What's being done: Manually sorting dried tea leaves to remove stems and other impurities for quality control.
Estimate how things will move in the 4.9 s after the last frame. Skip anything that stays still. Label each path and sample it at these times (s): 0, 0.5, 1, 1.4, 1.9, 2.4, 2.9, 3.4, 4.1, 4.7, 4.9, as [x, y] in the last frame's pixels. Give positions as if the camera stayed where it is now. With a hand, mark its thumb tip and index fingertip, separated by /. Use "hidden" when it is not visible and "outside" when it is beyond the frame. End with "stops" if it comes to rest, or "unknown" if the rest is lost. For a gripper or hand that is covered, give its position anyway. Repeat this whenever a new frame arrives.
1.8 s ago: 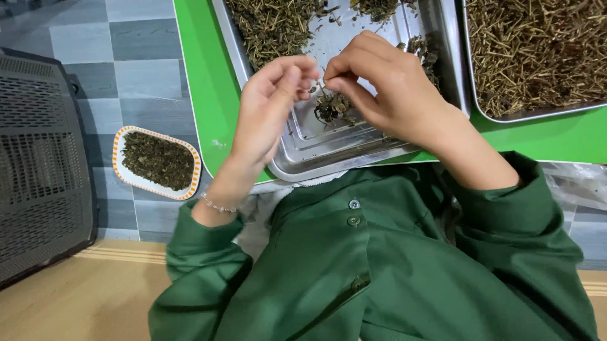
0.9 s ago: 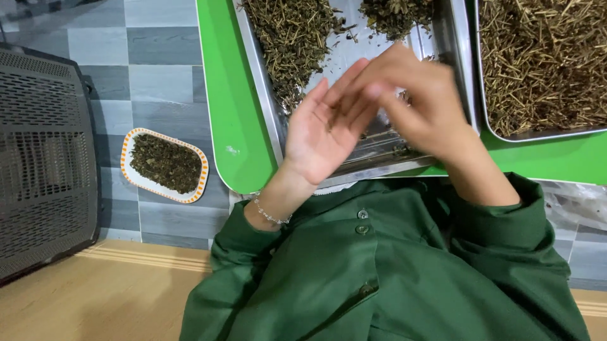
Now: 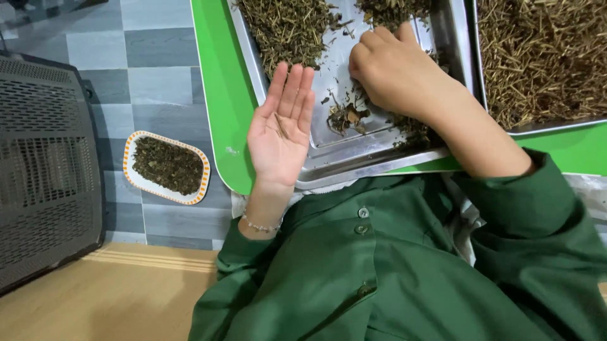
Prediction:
small bunch of tea stems: [281, 127] [300, 130] [292, 131] [293, 130] [292, 133] [291, 133] [310, 139] hidden hidden hidden hidden
dark dried tea leaf with stalk: hidden hidden hidden hidden hidden [348, 118] [351, 102] [348, 119] [343, 112] [342, 115] [332, 119]
left hand: [274, 98]/[286, 68] [288, 98]/[313, 74] [272, 100]/[293, 79] [274, 99]/[303, 77] [272, 102]/[287, 80] [272, 103]/[287, 83] [311, 106]/[336, 98] [345, 126]/[357, 120] [334, 118]/[347, 127] [337, 119]/[350, 131] [325, 111]/[341, 129]
right hand: [365, 70]/[368, 68] [310, 122]/[308, 113] [344, 96]/[349, 101] [340, 95]/[336, 92] [344, 131]/[335, 118] [345, 120]/[345, 109] [353, 107]/[359, 103] [349, 112]/[342, 113] [358, 97]/[354, 96] [349, 114]/[346, 114] [356, 106]/[353, 106]

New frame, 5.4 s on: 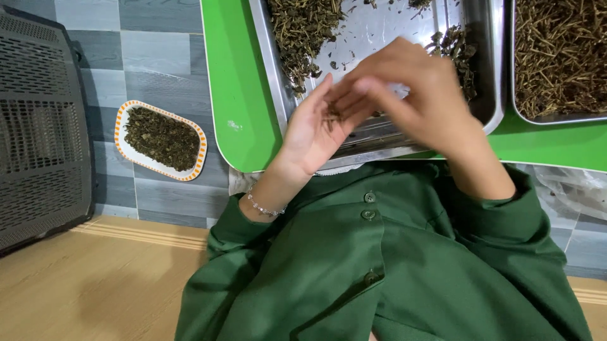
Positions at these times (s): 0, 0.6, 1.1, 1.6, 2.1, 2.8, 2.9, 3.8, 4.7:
small bunch of tea stems: [330, 116] [310, 111] [310, 110] [311, 112] [312, 112] [313, 112] [314, 113] [315, 113] [337, 115]
left hand: [326, 78]/[356, 79] [292, 75]/[314, 69] [296, 74]/[327, 62] [295, 76]/[323, 67] [296, 76]/[324, 70] [298, 77]/[324, 72] [299, 76]/[325, 73] [301, 78]/[323, 75] [329, 79]/[359, 75]
right hand: [355, 82]/[348, 92] [387, 104]/[387, 101] [380, 96]/[380, 90] [380, 90]/[378, 74] [406, 83]/[401, 54] [402, 78]/[402, 58] [399, 78]/[393, 65] [402, 62]/[410, 59] [356, 109]/[352, 100]

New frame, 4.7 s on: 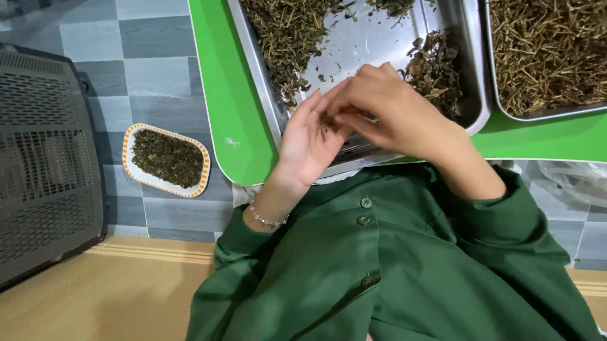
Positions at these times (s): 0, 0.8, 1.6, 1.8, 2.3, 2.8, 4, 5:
small bunch of tea stems: [325, 125] [305, 126] stops
left hand: [315, 92]/[344, 86] [284, 94]/[308, 84] [287, 94]/[310, 88] [285, 97]/[308, 88] [291, 96]/[316, 82] [291, 96]/[310, 88] [288, 96]/[308, 86] [291, 97]/[308, 91]
right hand: [341, 119]/[336, 111] [365, 101]/[353, 95] [371, 107]/[368, 99] [371, 94]/[372, 93] [311, 126]/[310, 102] [423, 28]/[405, 25] [364, 127]/[362, 97] [358, 97]/[347, 85]

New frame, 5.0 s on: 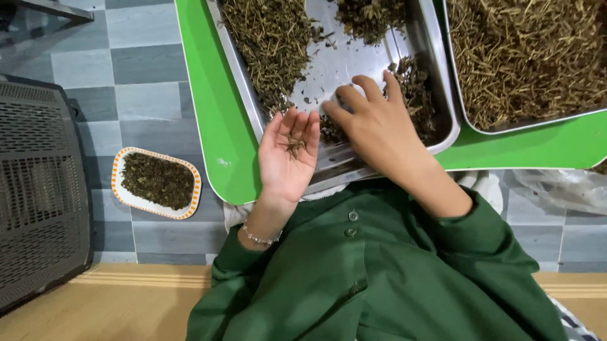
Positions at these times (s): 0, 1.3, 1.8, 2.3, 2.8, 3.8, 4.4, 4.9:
left hand: [279, 117]/[295, 111] [277, 112]/[291, 105] [278, 114]/[294, 110] [278, 115]/[297, 109] [278, 115]/[296, 111] [287, 114]/[310, 112] [286, 113]/[312, 110] [289, 111]/[317, 102]
right hand: [340, 116]/[330, 106] [346, 139]/[350, 123] [347, 130]/[350, 120] [347, 140]/[345, 134] [378, 118]/[377, 106] [378, 113]/[368, 111] [400, 89]/[398, 74] [350, 108]/[346, 104]

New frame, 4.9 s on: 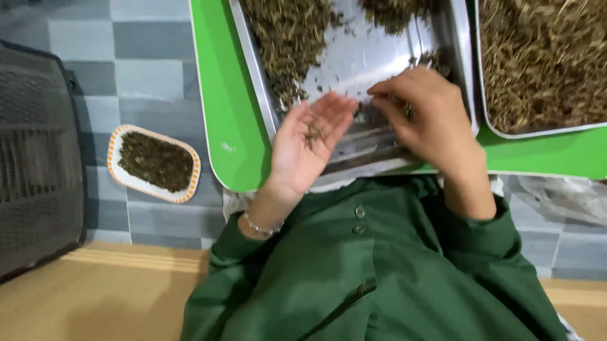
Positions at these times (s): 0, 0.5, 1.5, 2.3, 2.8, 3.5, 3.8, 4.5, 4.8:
left hand: [305, 102]/[334, 95] [302, 105]/[328, 98] [296, 105]/[321, 96] [287, 107]/[309, 99] [289, 106]/[314, 99] [303, 103]/[333, 96] [309, 103]/[340, 95] [295, 99]/[327, 82] [302, 103]/[334, 90]
right hand: [370, 104]/[366, 100] [362, 112]/[362, 108] [362, 127]/[366, 125] [349, 123]/[348, 113] [368, 114]/[362, 107] [359, 122]/[360, 116] [330, 129]/[320, 117] [361, 108]/[364, 109] [349, 109]/[347, 108]

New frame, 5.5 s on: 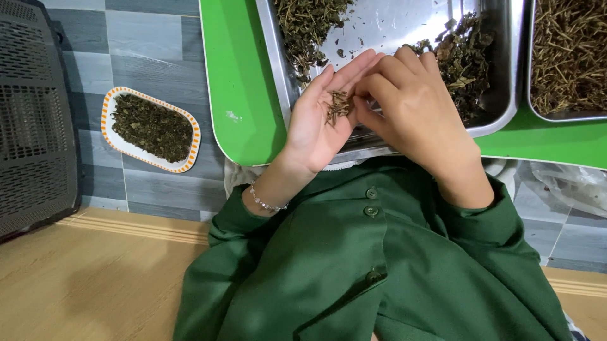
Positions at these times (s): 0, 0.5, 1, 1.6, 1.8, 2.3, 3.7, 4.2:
small bunch of tea stems: [338, 106] [335, 102] [320, 98] [319, 101] [319, 101] [321, 103] [304, 102] [299, 108]
left hand: [331, 67]/[371, 54] [325, 64]/[365, 48] [303, 57]/[339, 36] [301, 63]/[333, 42] [301, 63]/[332, 42] [303, 64]/[336, 46] [278, 71]/[303, 55] [280, 68]/[298, 46]
right hand: [358, 95]/[367, 91] [377, 89]/[388, 76] [412, 70]/[413, 59] [372, 78]/[388, 85] [390, 71]/[400, 70] [370, 80]/[388, 89] [380, 74]/[375, 75] [358, 129]/[361, 63]

